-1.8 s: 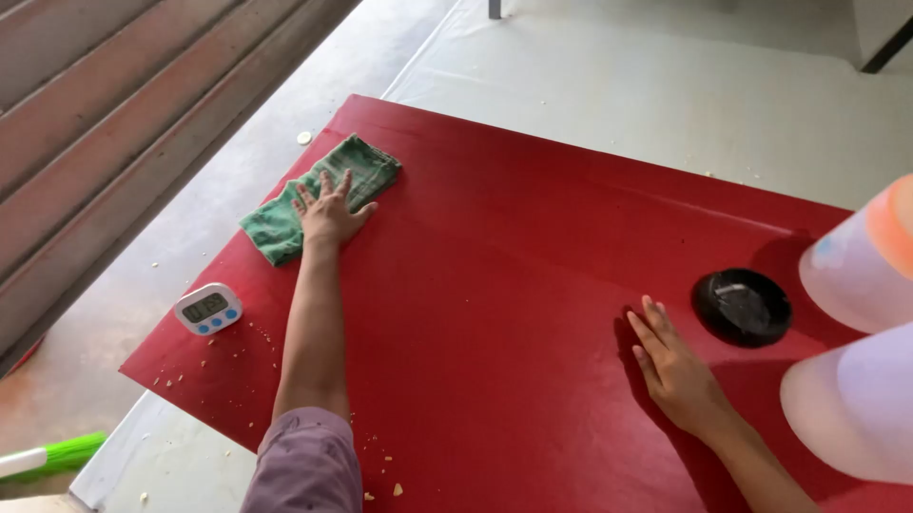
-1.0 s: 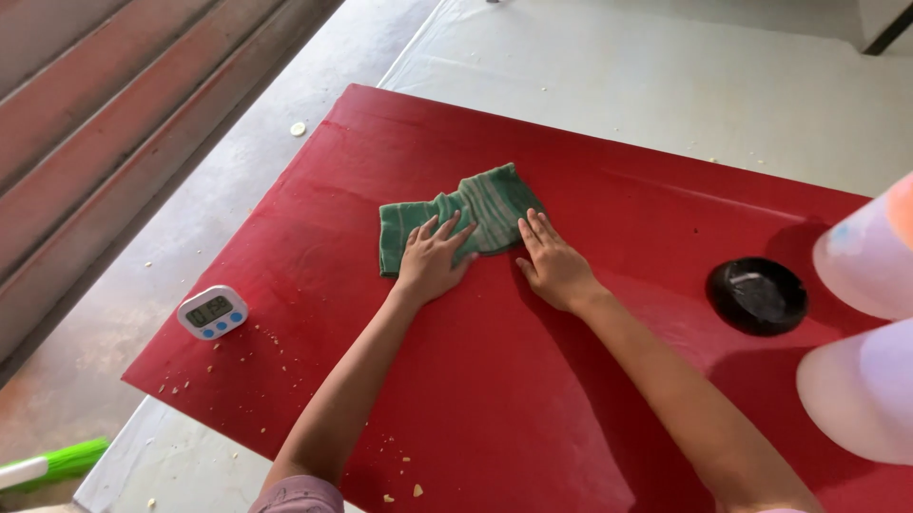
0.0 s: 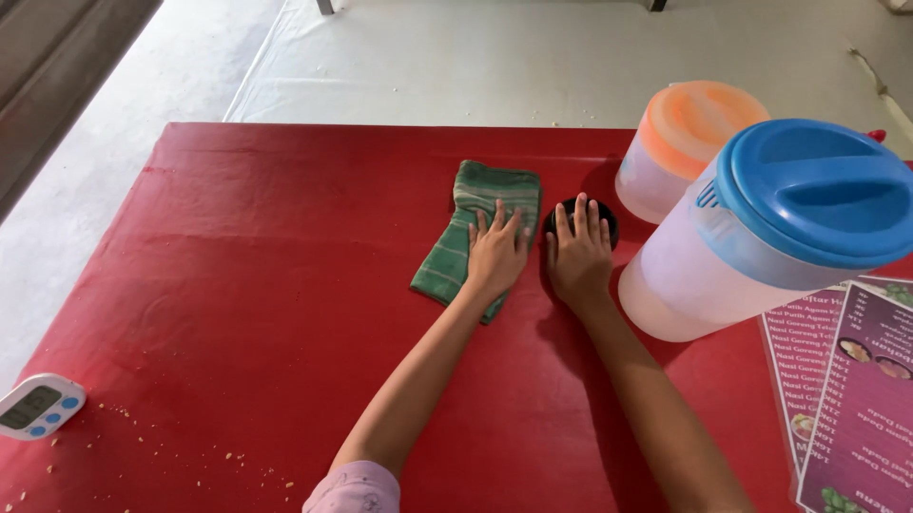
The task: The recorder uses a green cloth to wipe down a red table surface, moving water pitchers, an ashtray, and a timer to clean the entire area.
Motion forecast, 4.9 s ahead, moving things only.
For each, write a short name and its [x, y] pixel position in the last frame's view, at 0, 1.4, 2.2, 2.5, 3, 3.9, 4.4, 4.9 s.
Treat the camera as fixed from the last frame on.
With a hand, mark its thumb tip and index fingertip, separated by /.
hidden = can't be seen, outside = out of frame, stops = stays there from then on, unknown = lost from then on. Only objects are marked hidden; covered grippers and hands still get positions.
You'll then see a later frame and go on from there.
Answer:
green striped cloth: [476, 237] [467, 306] [445, 291] [412, 245] [217, 268] [215, 215] [297, 260] [286, 228]
left hand: [524, 230]/[513, 204] [484, 347]/[499, 309] [475, 319]/[484, 288] [444, 261]/[457, 227] [222, 242]/[205, 236] [213, 169]/[196, 177] [337, 259]/[327, 238] [304, 244]/[292, 216]
right hand: [549, 236]/[561, 203] [530, 292]/[545, 241] [537, 283]/[548, 247] [531, 282]/[543, 248] [525, 282]/[539, 245] [539, 278]/[555, 245] [537, 287]/[553, 249] [569, 276]/[583, 248]

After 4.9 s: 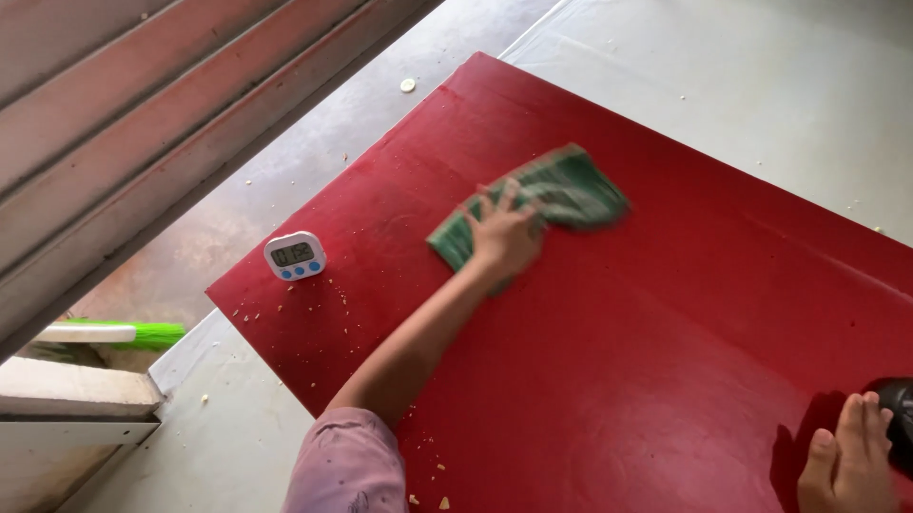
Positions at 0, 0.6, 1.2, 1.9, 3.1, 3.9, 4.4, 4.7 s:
green striped cloth: [531, 208] [484, 171] [545, 168] [742, 312] [670, 320] [316, 205] [732, 312] [465, 121]
left hand: [539, 231]/[542, 199] [523, 191]/[513, 161] [532, 194]/[550, 162] [741, 340]/[784, 321] [686, 381]/[680, 352] [342, 183]/[331, 191] [706, 321]/[740, 302] [471, 122]/[460, 123]
right hand: [824, 426]/[862, 404] [794, 414]/[834, 389] [797, 412]/[838, 389] [804, 420]/[840, 386] [787, 409]/[832, 376] [759, 396]/[809, 369] [765, 402]/[805, 370] [780, 394]/[826, 373]

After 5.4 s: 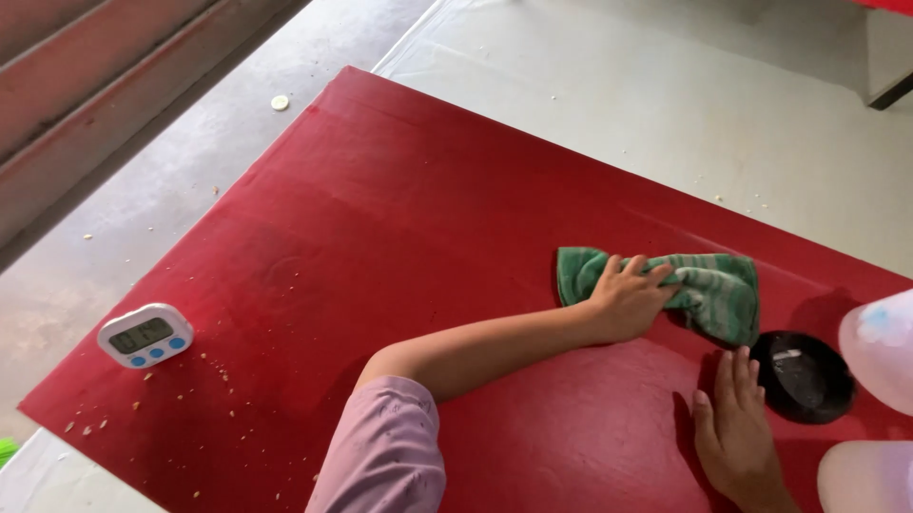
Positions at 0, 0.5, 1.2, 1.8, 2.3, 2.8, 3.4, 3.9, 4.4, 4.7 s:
green striped cloth: [665, 288] [219, 197] [721, 272] [593, 195] [475, 156] [514, 193] [760, 351] [335, 196] [653, 255] [543, 225]
black round ashtray: [800, 376] [800, 376] [800, 376] [800, 376] [800, 376] [796, 366] [742, 510] [746, 511] [774, 336] [787, 335]
left hand: [653, 305]/[677, 285] [205, 179]/[189, 164] [713, 282]/[730, 269] [608, 203]/[605, 199] [475, 167]/[459, 156] [516, 200]/[531, 174] [769, 406]/[790, 379] [373, 191]/[355, 186] [639, 294]/[659, 268] [517, 228]/[506, 227]
right hand: [698, 391]/[731, 354] [700, 398]/[729, 360] [716, 385]/[772, 355] [727, 389]/[795, 366] [739, 393]/[806, 371] [773, 379]/[777, 373] outside outside [734, 353]/[749, 341] [661, 339]/[682, 303]

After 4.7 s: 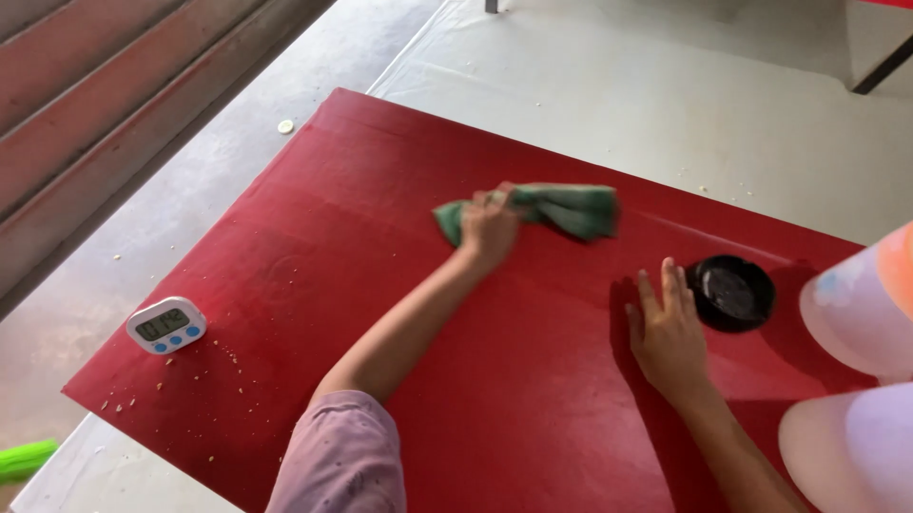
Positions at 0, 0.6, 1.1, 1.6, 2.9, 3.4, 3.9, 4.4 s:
green striped cloth: [531, 211] [514, 157] [322, 140] [469, 188] [724, 499] [589, 280] [413, 256] [502, 340]
left hand: [506, 215]/[497, 215] [500, 194]/[516, 164] [334, 151]/[327, 149] [463, 238]/[484, 203] outside/[664, 483] [550, 315]/[569, 284] [407, 298]/[427, 273] [475, 303]/[472, 312]
right hand: [634, 304]/[651, 270] [612, 277]/[637, 245] [588, 246]/[619, 213] [676, 276]/[707, 232] [722, 451]/[771, 421] [574, 267]/[597, 232] [478, 286]/[485, 255] [526, 340]/[535, 367]

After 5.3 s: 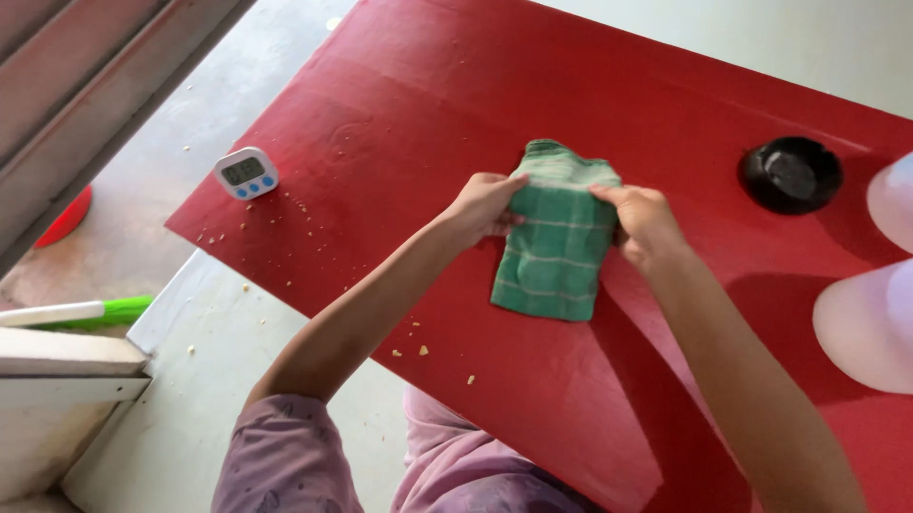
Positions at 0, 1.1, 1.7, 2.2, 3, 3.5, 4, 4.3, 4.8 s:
green striped cloth: [556, 231] [564, 196] [667, 258] [408, 96] [333, 108] [674, 152] [393, 63] [655, 100] [485, 43]
left hand: [525, 174]/[528, 193] [567, 230]/[570, 207] [676, 316]/[698, 267] [427, 120]/[403, 95] [366, 122]/[347, 92] [666, 189]/[702, 158] [421, 84]/[407, 51] [638, 133]/[676, 93] [503, 63]/[505, 49]
right hand: [596, 183]/[591, 186] [692, 236]/[700, 219] [741, 256]/[755, 231] [709, 233]/[752, 207] [745, 253]/[794, 227] [696, 214]/[736, 182] [669, 168]/[708, 141] [697, 162]/[742, 132] [702, 165]/[751, 140]

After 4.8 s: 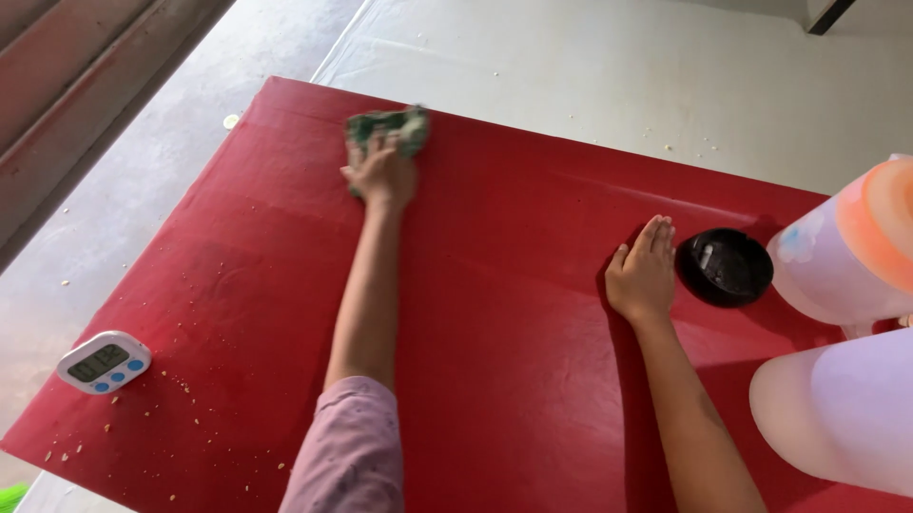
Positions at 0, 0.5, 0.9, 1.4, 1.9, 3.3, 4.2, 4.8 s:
green striped cloth: [385, 140] [527, 165] [538, 132] [193, 162] [445, 251] [231, 152] [450, 113] [421, 201]
left hand: [407, 157]/[407, 142] [511, 192]/[533, 155] [541, 148]/[548, 130] [247, 154]/[223, 136] [437, 276]/[453, 251] [264, 149]/[242, 149] [457, 130]/[459, 105] [410, 239]/[419, 196]
right hand: [623, 244]/[662, 215] [622, 250]/[663, 224] [630, 245]/[672, 218] [639, 249]/[680, 218] [644, 251]/[682, 223] [592, 285]/[628, 255] [604, 286]/[639, 254] [606, 286]/[642, 255]

